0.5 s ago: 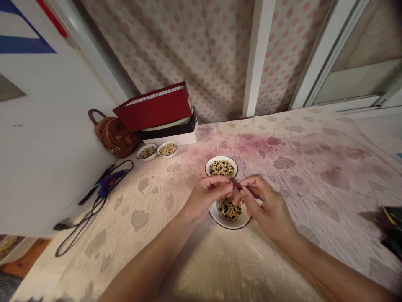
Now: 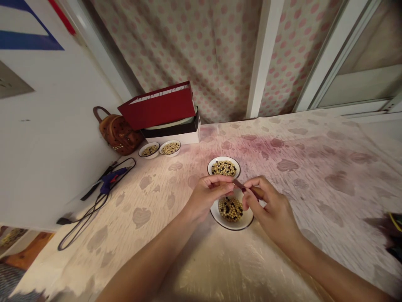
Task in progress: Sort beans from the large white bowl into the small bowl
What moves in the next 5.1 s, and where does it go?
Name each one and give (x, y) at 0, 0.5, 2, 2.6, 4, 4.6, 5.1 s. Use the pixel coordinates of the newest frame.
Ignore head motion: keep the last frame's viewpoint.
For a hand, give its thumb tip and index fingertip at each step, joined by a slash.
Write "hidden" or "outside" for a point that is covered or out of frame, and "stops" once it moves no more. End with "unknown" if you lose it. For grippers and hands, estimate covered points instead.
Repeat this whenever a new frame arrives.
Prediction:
small brown-handled knife: (242, 187) (243, 185) (244, 184) (241, 186) (249, 181) (245, 184) (250, 181)
left hand: (236, 185)/(234, 180) (238, 189)/(235, 187) (233, 181)/(231, 176) (237, 188)/(234, 178) (233, 172)/(230, 168) (238, 182)/(236, 173) (233, 189)/(234, 185)
right hand: (245, 190)/(245, 192) (246, 189)/(246, 191) (246, 187)/(247, 189) (244, 190)/(244, 191) (252, 184)/(252, 186) (248, 187)/(247, 188) (253, 185)/(253, 187)

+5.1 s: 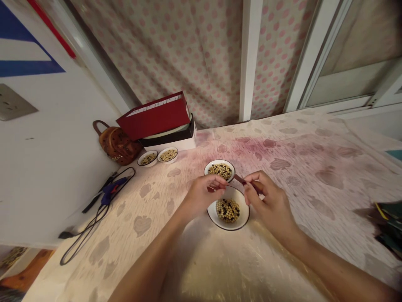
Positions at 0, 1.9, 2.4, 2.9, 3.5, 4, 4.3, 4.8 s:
small brown-handled knife: (242, 181) (247, 184) (247, 179) (247, 184) (238, 163) (207, 216) (204, 221) (207, 217)
right hand: (245, 185)/(246, 186) (251, 188)/(251, 191) (248, 182)/(249, 182) (250, 187)/(252, 188) (238, 160)/(240, 167) (214, 215)/(211, 223) (214, 219)/(209, 228) (217, 216)/(211, 223)

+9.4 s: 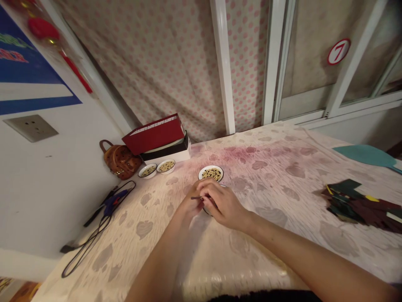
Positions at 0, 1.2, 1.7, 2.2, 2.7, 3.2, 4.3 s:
small brown-handled knife: (199, 198) (225, 165) (224, 166) (223, 166) (222, 167) (220, 168) (215, 174)
left hand: (213, 188)/(208, 188) (207, 175)/(209, 174) (208, 174)/(212, 172) (208, 174)/(211, 172) (211, 173)/(211, 172) (215, 174)/(214, 183) (215, 176)/(217, 178)
right hand: (204, 197)/(202, 201) (228, 167)/(227, 166) (226, 168)/(226, 168) (225, 168)/(226, 170) (223, 167)/(225, 170) (220, 170)/(219, 167) (215, 176)/(212, 174)

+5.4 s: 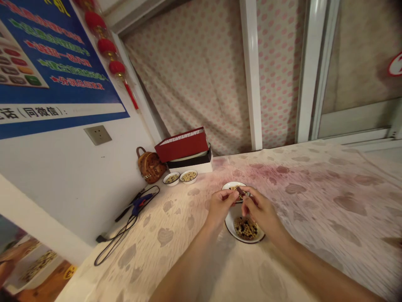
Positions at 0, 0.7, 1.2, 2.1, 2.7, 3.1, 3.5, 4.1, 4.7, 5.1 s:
small brown-handled knife: (243, 193) (245, 192) (256, 184) (255, 184) (256, 184) (255, 184) (254, 184) (246, 188) (243, 189) (242, 190)
left hand: (241, 192)/(241, 196) (235, 188)/(236, 193) (240, 216)/(243, 217) (242, 218)/(246, 216) (240, 196)/(240, 192) (237, 192)/(240, 192) (241, 194)/(243, 199) (240, 190)/(238, 198) (241, 194)/(240, 192) (241, 193)/(239, 193)
right hand: (243, 196)/(237, 191) (245, 194)/(240, 189) (255, 187)/(253, 183) (255, 187)/(254, 183) (255, 186)/(253, 182) (256, 187)/(253, 183) (253, 188)/(251, 184) (247, 191)/(245, 190) (244, 192)/(246, 193) (243, 193)/(245, 195)

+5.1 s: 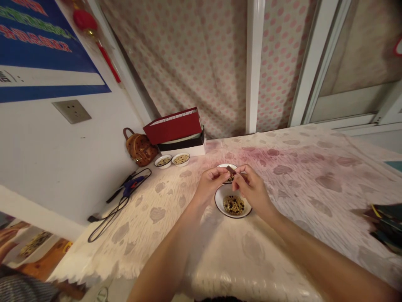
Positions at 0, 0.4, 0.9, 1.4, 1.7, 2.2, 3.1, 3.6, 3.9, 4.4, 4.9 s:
small brown-handled knife: (233, 171) (233, 172) (248, 164) (245, 165) (245, 166) (240, 167) (234, 171) (246, 165) (246, 164) (246, 165) (237, 170)
left hand: (232, 174)/(230, 174) (232, 174)/(231, 174) (233, 190)/(234, 188) (226, 179)/(225, 177) (224, 175)/(225, 175) (232, 172)/(230, 169) (232, 173)/(227, 164) (235, 192)/(234, 191) (227, 179)/(230, 180) (227, 175)/(229, 174) (235, 176)/(233, 173)
right hand: (234, 174)/(236, 176) (235, 175)/(236, 178) (248, 166)/(251, 168) (246, 167)/(248, 169) (245, 168)/(248, 170) (240, 169)/(243, 172) (236, 175)/(230, 170) (248, 168)/(243, 164) (248, 168)/(244, 164) (247, 168)/(243, 164) (239, 172)/(234, 168)

